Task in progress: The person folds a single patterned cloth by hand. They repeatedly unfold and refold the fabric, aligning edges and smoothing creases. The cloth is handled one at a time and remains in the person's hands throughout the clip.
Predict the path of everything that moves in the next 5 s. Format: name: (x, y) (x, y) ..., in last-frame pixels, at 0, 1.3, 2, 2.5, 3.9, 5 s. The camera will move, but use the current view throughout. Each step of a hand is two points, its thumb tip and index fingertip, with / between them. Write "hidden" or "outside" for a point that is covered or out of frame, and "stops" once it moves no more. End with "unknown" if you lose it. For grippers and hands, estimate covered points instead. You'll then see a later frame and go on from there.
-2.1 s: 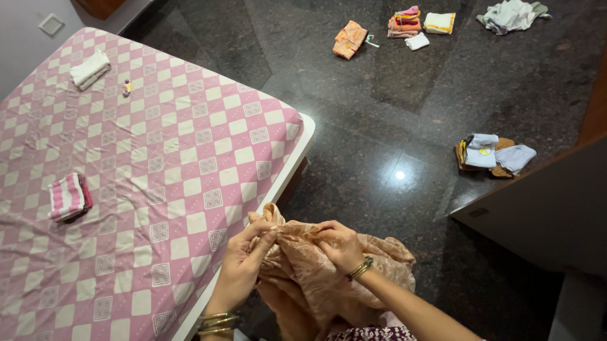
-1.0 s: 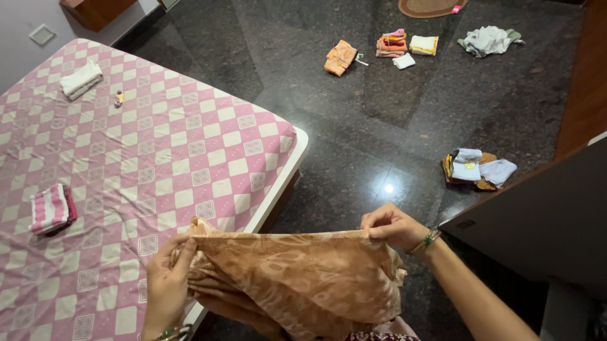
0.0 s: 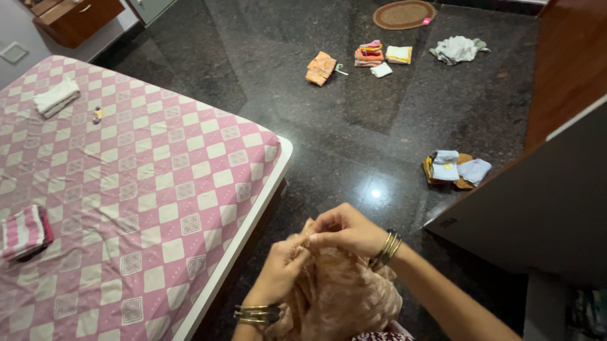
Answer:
tan patterned cloth: (337, 294) (305, 277) (303, 281) (301, 278) (310, 289) (328, 276)
left hand: (312, 249)/(320, 232) (250, 232)/(256, 216) (249, 229)/(256, 213) (235, 232)/(240, 216) (240, 239)/(240, 222) (293, 226)/(303, 223)
right hand: (313, 240)/(311, 242) (315, 232)/(314, 228) (302, 253)/(303, 241) (315, 252)/(313, 248) (316, 233)/(320, 236) (329, 227)/(330, 221)

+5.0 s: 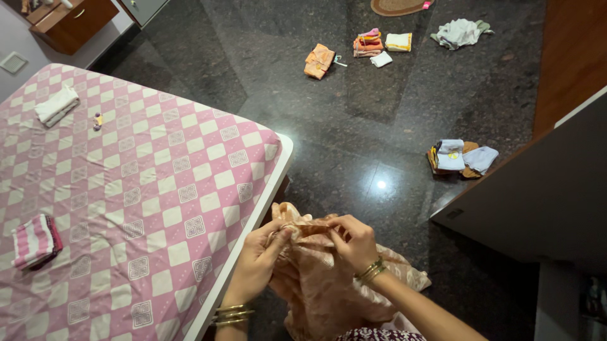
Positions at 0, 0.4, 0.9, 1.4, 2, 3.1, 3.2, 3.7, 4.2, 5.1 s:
tan patterned cloth: (327, 279) (318, 277) (301, 272) (326, 293) (338, 272) (281, 264) (280, 265) (364, 225) (353, 260) (360, 257)
left hand: (289, 231)/(299, 228) (270, 231)/(279, 232) (218, 235)/(233, 238) (290, 240)/(290, 239) (288, 231)/(295, 231) (196, 232)/(209, 234) (197, 231)/(207, 231) (315, 138)/(320, 139) (339, 199)/(357, 209) (366, 223)/(358, 218)
right hand: (329, 229)/(329, 222) (324, 222)/(322, 218) (336, 213)/(333, 211) (301, 238)/(300, 235) (369, 209)/(364, 205) (369, 212)/(369, 203) (370, 204)/(373, 199) (481, 181)/(494, 176) (377, 225)/(386, 228) (382, 226)/(392, 230)

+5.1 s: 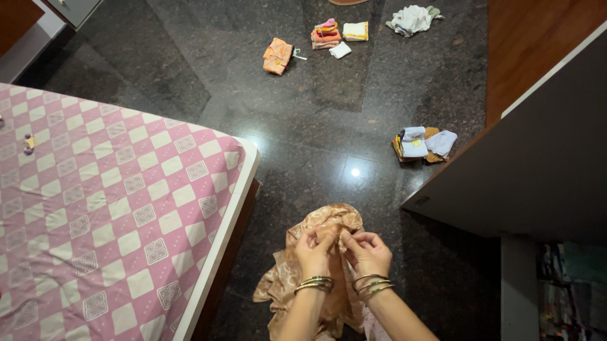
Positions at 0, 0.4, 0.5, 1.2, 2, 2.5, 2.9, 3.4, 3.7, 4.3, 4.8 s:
tan patterned cloth: (327, 270) (317, 275) (315, 274) (312, 271) (269, 299) (200, 281) (271, 271) (278, 287) (285, 292) (280, 283) (280, 292)
left hand: (331, 232)/(323, 228) (324, 248)/(323, 242) (323, 249)/(322, 243) (279, 253)/(283, 248) (153, 327)/(164, 324) outside (128, 189)/(121, 185) (238, 222)/(246, 217) (225, 255)/(232, 248) (206, 319)/(211, 316) (192, 340)/(199, 336)
right hand: (346, 235)/(357, 238) (331, 243)/(343, 241) (330, 244)/(339, 241) (311, 283)/(316, 281) (272, 316)/(276, 308) (321, 154)/(322, 145) (365, 264)/(351, 250) (302, 240)/(303, 232) (282, 282)/(282, 273) (287, 288)/(283, 277) (282, 304)/(278, 296)

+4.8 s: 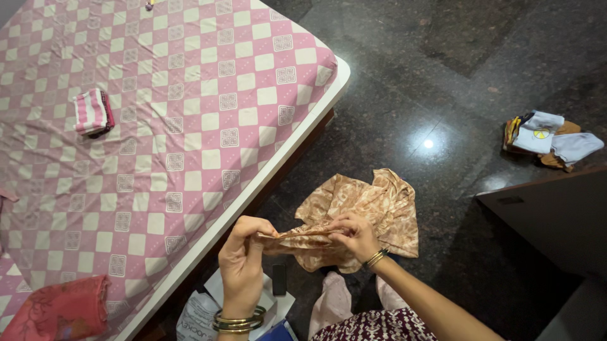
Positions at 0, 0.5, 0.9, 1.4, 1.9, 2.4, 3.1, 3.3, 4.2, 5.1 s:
tan patterned cloth: (341, 225) (339, 232) (336, 234) (338, 232) (326, 240) (325, 243) (324, 237) (324, 239) (325, 241) (318, 248)
left hand: (263, 230)/(270, 229) (255, 233)/(260, 234) (250, 218)/(252, 212) (238, 216)/(240, 213) (222, 220)/(222, 214) (227, 209)/(225, 200) (222, 205)/(222, 198) (221, 206)/(221, 199) (219, 202)/(220, 198) (192, 198)/(195, 192)
right hand: (332, 236)/(331, 229) (341, 216)/(339, 211) (336, 234)/(338, 231) (333, 253)/(334, 247) (354, 227)/(356, 222) (351, 226)/(349, 222) (326, 237)/(324, 230) (320, 239)/(320, 232) (316, 240)/(315, 233) (358, 209)/(358, 204)

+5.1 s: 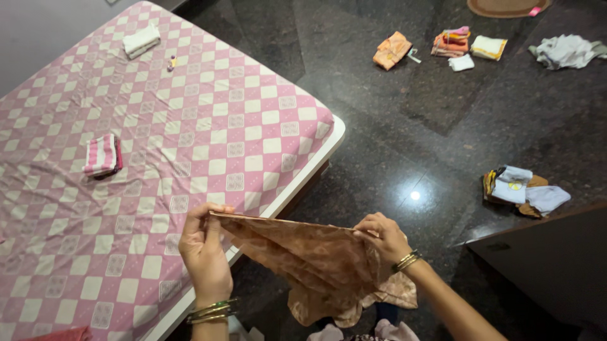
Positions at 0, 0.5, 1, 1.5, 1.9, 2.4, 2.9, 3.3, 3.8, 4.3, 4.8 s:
tan patterned cloth: (322, 265) (338, 273) (339, 262) (217, 194) (101, 107) (160, 120) (177, 69) (194, 90) (197, 96) (194, 91) (194, 88)
left hand: (215, 214)/(219, 208) (300, 201)/(305, 190) (332, 193)/(338, 201) outside outside outside/(0, 47) (120, 63)/(125, 62) (113, 65)/(117, 64) (106, 65)/(111, 63) (99, 64)/(104, 63) (103, 68)/(106, 68)
right hand: (356, 233)/(356, 229) (347, 226)/(344, 229) (342, 238)/(342, 231) (334, 184)/(319, 189) outside (248, 109)/(249, 106) (202, 105)/(199, 100) (192, 104)/(190, 97) (188, 112)/(192, 105) (183, 108)/(182, 101) (174, 102)/(166, 100)

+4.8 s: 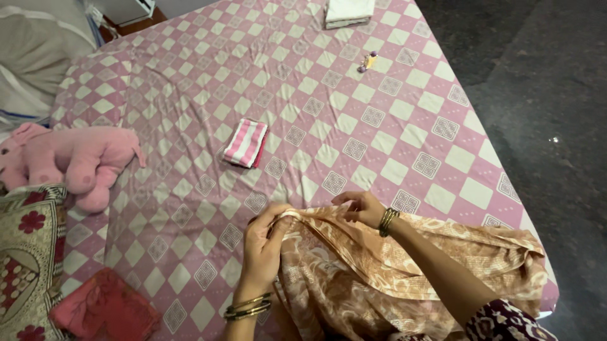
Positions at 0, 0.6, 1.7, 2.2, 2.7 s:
tan patterned cloth: (394, 273) (386, 272) (384, 284) (383, 287) (383, 289)
left hand: (291, 217)/(295, 213) (262, 206)/(267, 202) (252, 211)/(257, 206) (245, 209)/(252, 206) (240, 210)/(246, 208)
right hand: (344, 214)/(335, 203) (342, 237)/(344, 231) (364, 225)/(361, 223) (332, 261)/(335, 256) (337, 256)/(334, 253)

